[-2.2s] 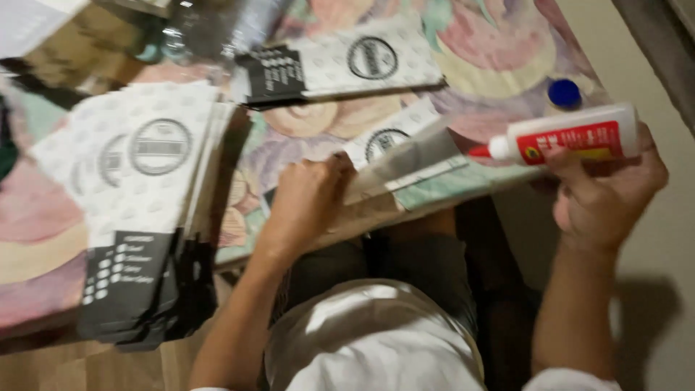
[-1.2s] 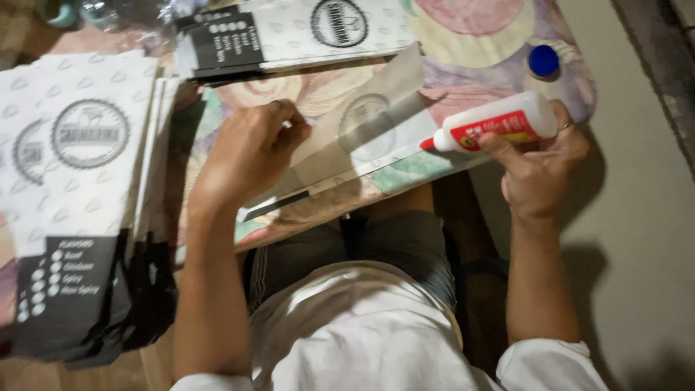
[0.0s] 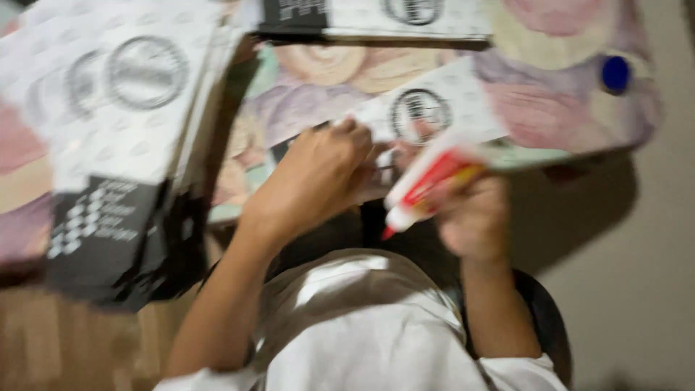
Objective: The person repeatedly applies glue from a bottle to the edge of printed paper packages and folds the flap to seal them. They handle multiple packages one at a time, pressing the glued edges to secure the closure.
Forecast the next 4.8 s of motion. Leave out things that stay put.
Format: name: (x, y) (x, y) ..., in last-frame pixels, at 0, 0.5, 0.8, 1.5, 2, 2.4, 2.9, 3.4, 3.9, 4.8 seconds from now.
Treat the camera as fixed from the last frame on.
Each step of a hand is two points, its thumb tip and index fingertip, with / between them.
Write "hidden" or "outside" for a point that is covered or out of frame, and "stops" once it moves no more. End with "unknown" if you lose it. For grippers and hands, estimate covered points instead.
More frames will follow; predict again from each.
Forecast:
white glue bottle with red label: (432, 182) (582, 153) (559, 117) (551, 111) (554, 119) (672, 125) (543, 146) (553, 142) (378, 152) (591, 159)
printed shawarma paper package: (396, 125) (381, 137) (375, 170) (373, 26) stops
printed shawarma paper package: (132, 125) (132, 125) (132, 125) (383, 93) (397, 125) (399, 125) (407, 125) (406, 124) (407, 122) (400, 126)
left hand: (375, 165)/(367, 160) (374, 199)/(391, 170) (316, 193)/(315, 164) (252, 151)/(261, 119) (348, 169)/(357, 153) (343, 159)/(351, 156) (336, 115)/(331, 123) (335, 112)/(328, 120) (337, 109)/(327, 117) (366, 204)/(366, 162)
right hand: (436, 193)/(435, 168) (581, 151)/(575, 123) (552, 104)/(570, 73) (458, 107)/(438, 104) (558, 142)/(595, 103) (639, 142)/(672, 127) (523, 157)/(599, 150) (531, 156)/(604, 155) (369, 177)/(427, 134) (585, 159)/(600, 129)

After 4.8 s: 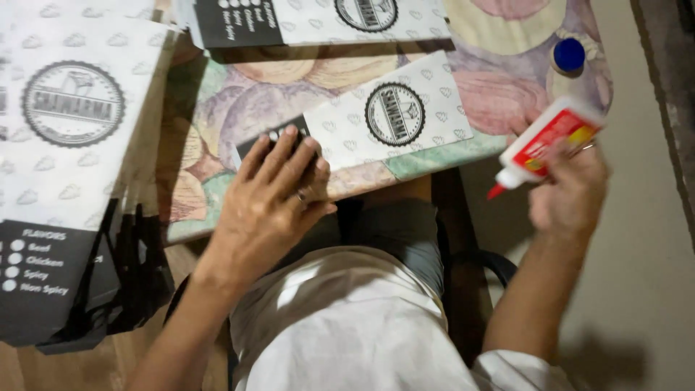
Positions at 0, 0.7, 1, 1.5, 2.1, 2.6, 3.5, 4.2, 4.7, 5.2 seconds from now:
white glue bottle with red label: (548, 142) (527, 98) stops
printed shawarma paper package: (361, 123) (335, 12) (325, 2) stops
printed shawarma paper package: (60, 157) (78, 147) (371, 109) (373, 114) (373, 114) (373, 116) (375, 118) (371, 119) (374, 114) (375, 109)
left hand: (333, 204)/(329, 162) (13, 192)/outside (252, 161)/(255, 140) (330, 156)/(336, 148) (323, 155)/(337, 148) (343, 172)/(341, 156) (313, 155)/(318, 150) (337, 147)/(322, 134) (308, 152)/(272, 159) (306, 155)/(257, 106)
right hand: (543, 142)/(556, 111) (398, 49)/(373, 28) (429, 121)/(405, 111) (440, 127)/(437, 124) (441, 128)/(438, 126) (424, 131)/(441, 130) (415, 146)/(418, 55) (417, 144)/(428, 51) (376, 170)/(396, 63) (401, 157)/(422, 86)

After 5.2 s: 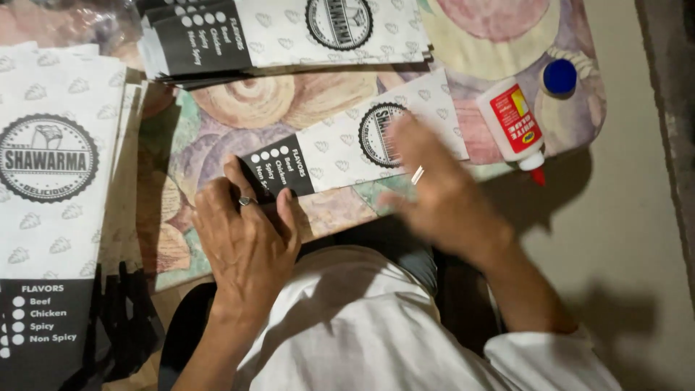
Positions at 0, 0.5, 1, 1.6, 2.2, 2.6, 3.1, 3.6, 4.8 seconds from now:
white glue bottle with red label: (514, 122) (512, 125) (606, 141) (537, 152) (412, 174) (306, 191) (409, 207) (515, 120) (509, 120)
printed shawarma paper package: (353, 143) (354, 147) (356, 144) (365, 144) (352, 139) (353, 135) (345, 145) (336, 176) (288, 44)
printed shawarma paper package: (43, 212) (43, 212) (43, 212) (43, 212) (43, 212) (43, 212) (43, 212) (43, 212) (336, 139)
left hand: (283, 195)/(226, 161) (320, 191)/(317, 169) (306, 180)/(310, 177) (283, 138)/(276, 152) (285, 129)/(277, 134) (283, 126)/(273, 139) (317, 222)/(316, 178) (304, 241)/(314, 230) (303, 183)/(301, 159)
right hand: (378, 198)/(398, 126) (507, 140)/(541, 101) (588, 152)/(646, 125) (525, 155)/(564, 142) (396, 187)/(435, 170) (296, 214)/(325, 179) (416, 211)/(400, 165) (509, 116)/(528, 92) (510, 135)/(541, 97)

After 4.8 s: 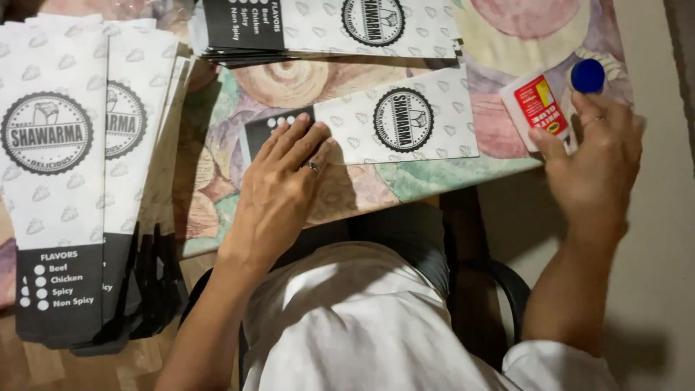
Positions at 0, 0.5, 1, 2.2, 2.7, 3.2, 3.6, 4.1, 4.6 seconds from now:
white glue bottle with red label: (538, 113) (538, 113) (538, 113) (538, 113) (538, 113) (538, 113) (538, 113) (534, 118) (601, 140)
left hand: (330, 165)/(329, 142) (328, 173)/(330, 167) (320, 182)/(330, 169) (332, 145)/(328, 144) (283, 186)/(250, 149) (326, 156)/(320, 123) (326, 156)/(321, 126) (338, 167)/(332, 159) (326, 171)/(337, 160)
right hand: (534, 134)/(567, 97) (447, 157)/(448, 150) (447, 154)/(445, 152) (385, 168)/(380, 125) (412, 167)/(438, 72) (409, 168)/(450, 69) (376, 178)/(396, 95) (522, 128)/(564, 98) (583, 149)/(643, 129)

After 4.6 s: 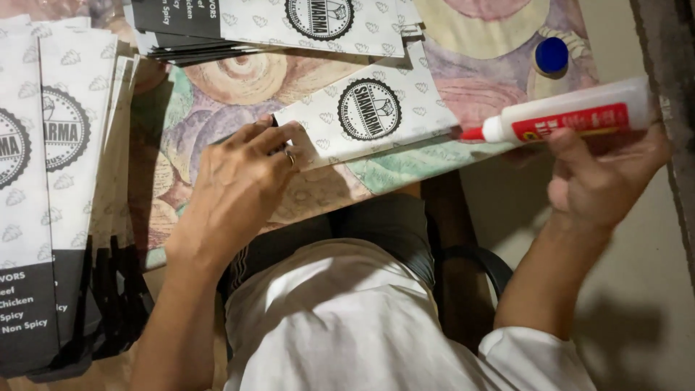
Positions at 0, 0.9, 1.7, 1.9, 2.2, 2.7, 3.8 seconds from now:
white glue bottle with red label: (567, 116) (470, 125) (339, 147) (338, 189) (479, 160) (495, 97) (491, 96)
printed shawarma paper package: (339, 122) (338, 121) (344, 106) (334, 118) (330, 121) (325, 168) (283, 21)
printed shawarma paper package: (20, 201) (20, 201) (20, 201) (20, 201) (20, 201) (20, 201) (328, 129)
left hand: (294, 166)/(305, 154) (269, 115)/(251, 135) (278, 123)/(277, 124) (294, 166)/(283, 167) (304, 199)/(306, 159) (268, 245)/(274, 223) (283, 185)/(287, 179)
right hand: (550, 126)/(606, 102) (457, 133)/(495, 124) (334, 174)/(377, 138) (343, 192)/(331, 137) (482, 166)/(477, 124) (488, 63)/(506, 26) (408, 140)/(399, 140)

